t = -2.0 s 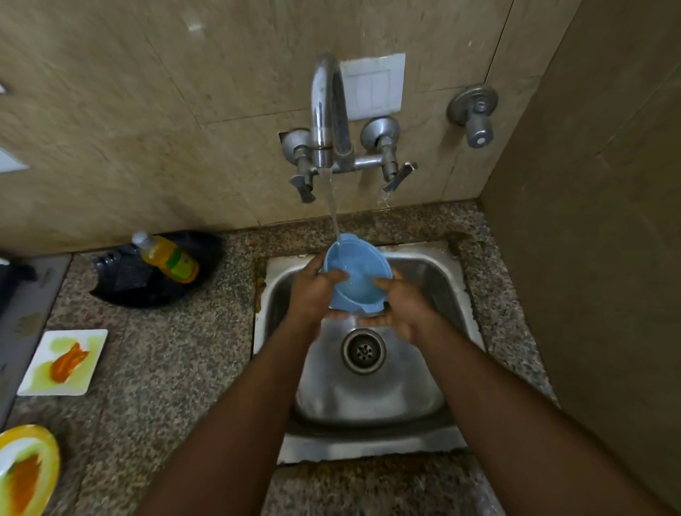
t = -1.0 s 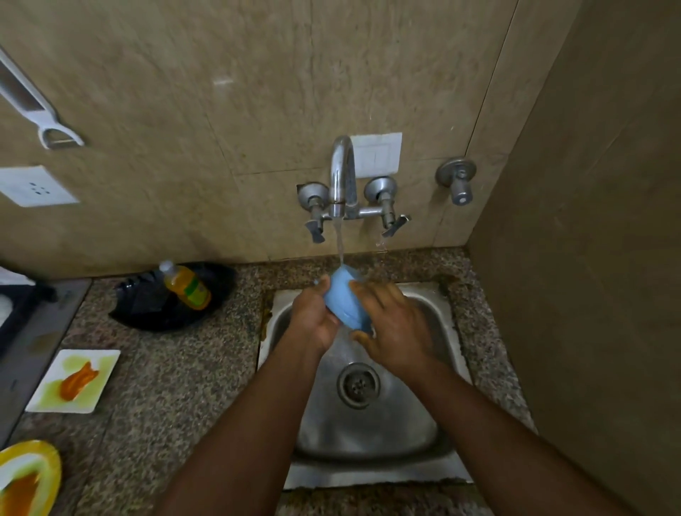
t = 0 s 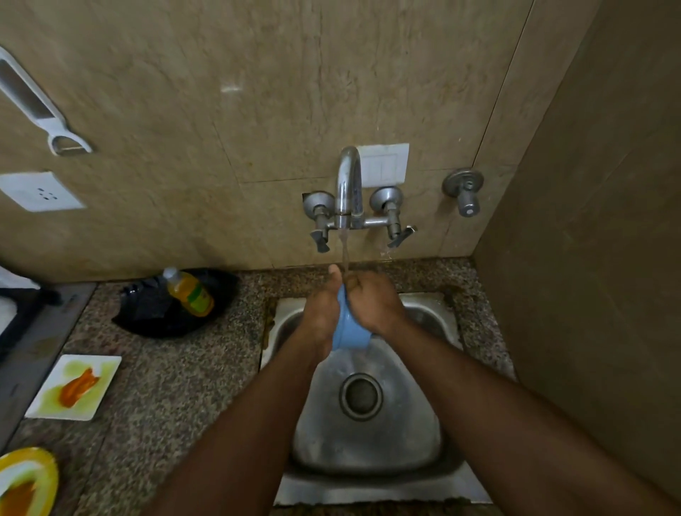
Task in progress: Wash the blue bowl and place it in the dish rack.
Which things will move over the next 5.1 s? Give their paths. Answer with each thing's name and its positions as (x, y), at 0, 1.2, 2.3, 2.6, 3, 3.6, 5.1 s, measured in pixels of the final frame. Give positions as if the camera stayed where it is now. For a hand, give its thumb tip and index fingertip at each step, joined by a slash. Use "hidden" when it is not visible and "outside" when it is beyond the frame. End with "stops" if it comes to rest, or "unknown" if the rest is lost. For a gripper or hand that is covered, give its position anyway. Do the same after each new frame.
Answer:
blue plastic bowl: (349, 317) (344, 329) (331, 310) (345, 302) (359, 307) (361, 301) (348, 306)
left hand: (332, 267)/(355, 286) (328, 267)/(353, 284) (307, 294)/(328, 292) (322, 273)/(343, 284) (347, 333)/(352, 310) (357, 292)/(359, 291) (324, 339)/(309, 273)
right hand: (350, 273)/(350, 291) (340, 285)/(339, 303) (330, 281)/(334, 283) (354, 277)/(345, 301) (349, 300)/(365, 284) (358, 329)/(361, 291) (380, 316)/(372, 268)

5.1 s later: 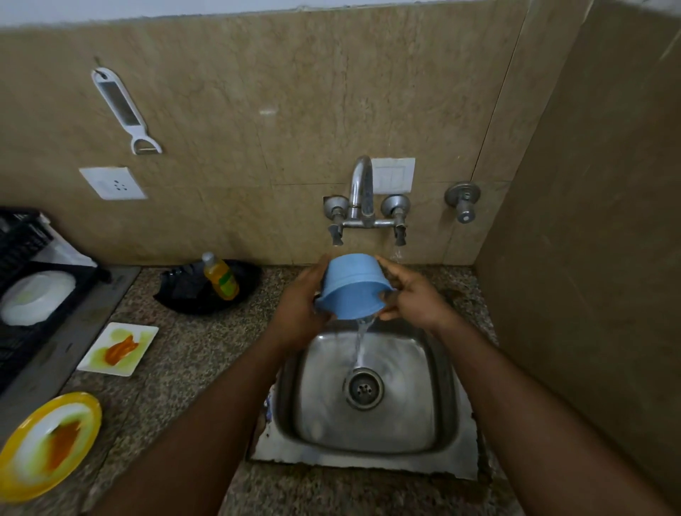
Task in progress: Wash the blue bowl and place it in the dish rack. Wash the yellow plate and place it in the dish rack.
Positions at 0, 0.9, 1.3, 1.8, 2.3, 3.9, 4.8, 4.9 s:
blue plastic bowl: (354, 286) (341, 264) (339, 273) (346, 311) (291, 309) hidden outside outside
yellow-rimmed plate: (49, 446) (49, 446) (49, 446) (49, 446) (49, 446) (49, 446) (59, 440) (67, 441)
left hand: (332, 312)/(324, 256) (348, 289)/(323, 253) (350, 298)/(324, 263) (360, 348)/(325, 285) (248, 328)/(225, 299) outside outside (7, 454)/(8, 476)
right hand: (381, 296)/(376, 256) (378, 291)/(365, 236) (373, 293)/(364, 243) (360, 301)/(363, 309) (295, 305)/(299, 317) outside (88, 415)/(90, 413) (103, 417)/(111, 421)

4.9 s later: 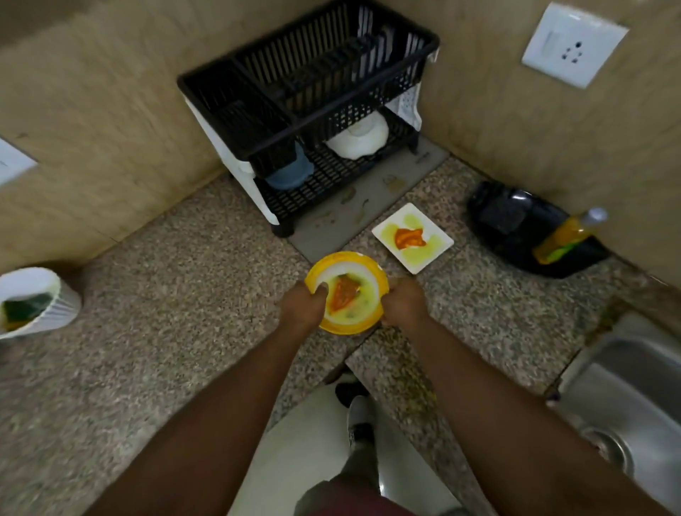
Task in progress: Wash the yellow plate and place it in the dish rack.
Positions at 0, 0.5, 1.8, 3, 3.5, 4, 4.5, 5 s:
yellow-rimmed plate: (347, 293) (547, 366) outside outside outside outside outside outside
left hand: (325, 282)/(312, 293) (529, 326)/(523, 333) outside outside outside outside outside outside
right hand: (387, 301)/(389, 307) (623, 416)/(608, 399) outside outside outside outside outside outside

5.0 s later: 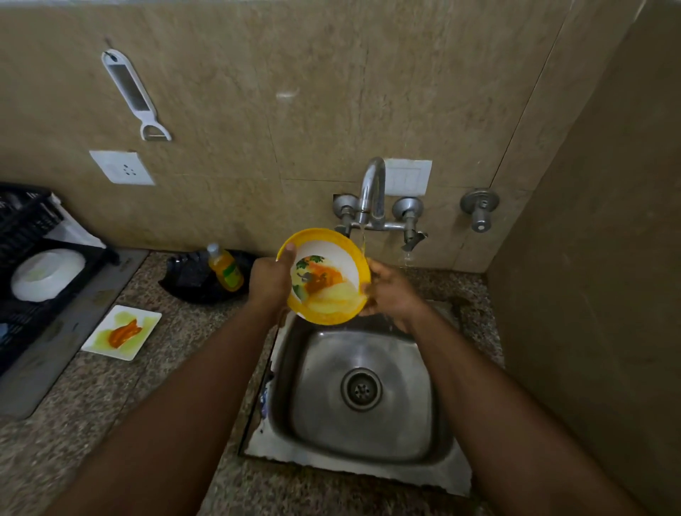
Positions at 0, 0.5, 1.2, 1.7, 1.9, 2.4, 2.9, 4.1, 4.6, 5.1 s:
yellow-rimmed plate: (323, 276) (326, 274) (331, 273) (326, 276) (320, 273) (323, 274) (330, 276) (364, 295) (397, 301) (389, 285)
left hand: (289, 240)/(291, 270) (281, 256)/(296, 273) (303, 260)/(311, 270) (282, 254)/(295, 278) (275, 256)/(291, 272) (278, 272)/(297, 279) (298, 260)/(310, 278) (358, 325)/(354, 306) (348, 289)/(354, 300) (355, 288)/(372, 293)
right hand: (360, 283)/(356, 261) (365, 280)/(358, 271) (369, 283)/(365, 265) (365, 290)/(358, 276) (359, 296)/(353, 268) (347, 310)/(361, 268) (354, 312)/(364, 266) (385, 309)/(383, 305) (402, 330)/(409, 301) (400, 312)/(407, 286)

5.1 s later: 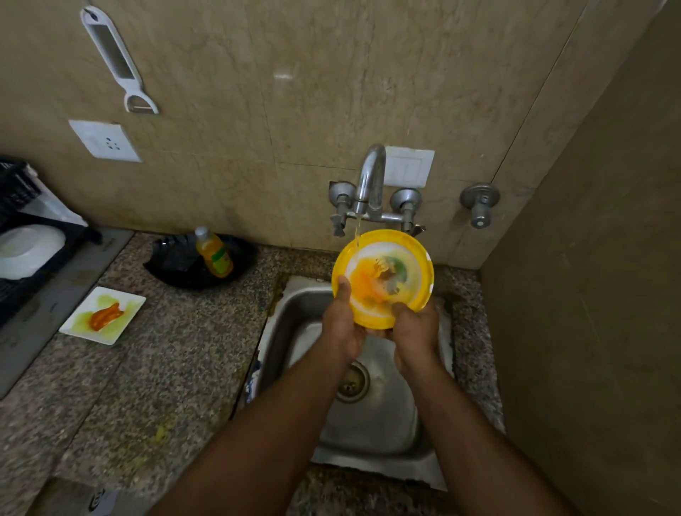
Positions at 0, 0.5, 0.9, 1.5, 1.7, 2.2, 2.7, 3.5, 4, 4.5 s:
yellow-rimmed plate: (383, 279) (351, 298) (349, 304) (358, 318) (349, 321) (376, 317) (364, 321) (356, 300) (356, 306) (368, 291)
left hand: (348, 280)/(365, 286) (325, 317)/(334, 303) (325, 316)/(329, 303) (336, 333)/(339, 328) (334, 312)/(328, 321) (355, 334)/(342, 303) (379, 339)/(375, 308) (381, 348)/(379, 322) (372, 349)/(377, 330) (332, 310)/(339, 301)
right hand: (393, 307)/(402, 281) (338, 333)/(344, 325) (342, 338)/(350, 347) (338, 326)/(348, 300) (363, 336)/(353, 326) (401, 327)/(398, 310) (393, 325)/(397, 314) (385, 300)/(384, 296) (394, 297)/(395, 296) (406, 286)/(406, 280)

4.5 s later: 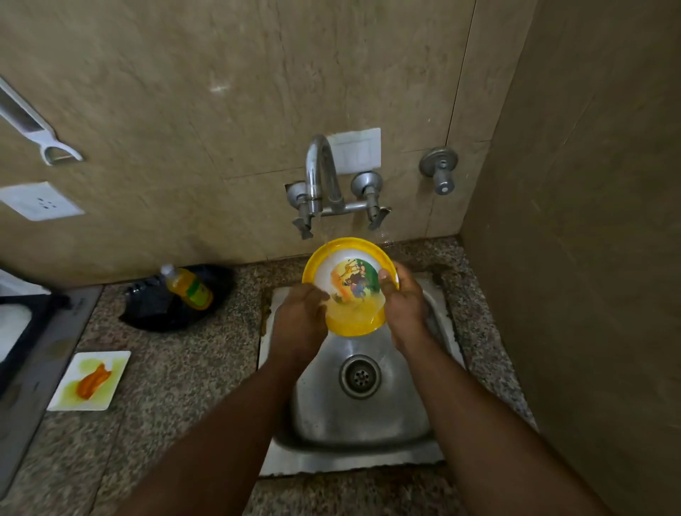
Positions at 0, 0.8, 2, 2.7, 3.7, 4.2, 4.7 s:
yellow-rimmed plate: (350, 286) (326, 304) (361, 265) (322, 289) (339, 286) (334, 293) (314, 283)
left hand: (319, 315)/(324, 304) (313, 306)/(305, 303) (334, 274)/(340, 272) (291, 273)/(300, 279) (310, 262)/(321, 285) (302, 276)/(308, 279) (280, 273)/(283, 266)
right hand: (387, 271)/(386, 264) (333, 291)/(342, 307) (386, 252)/(379, 227) (344, 279)/(339, 274) (310, 307)/(315, 264) (338, 273)/(358, 273) (331, 290)/(333, 273)

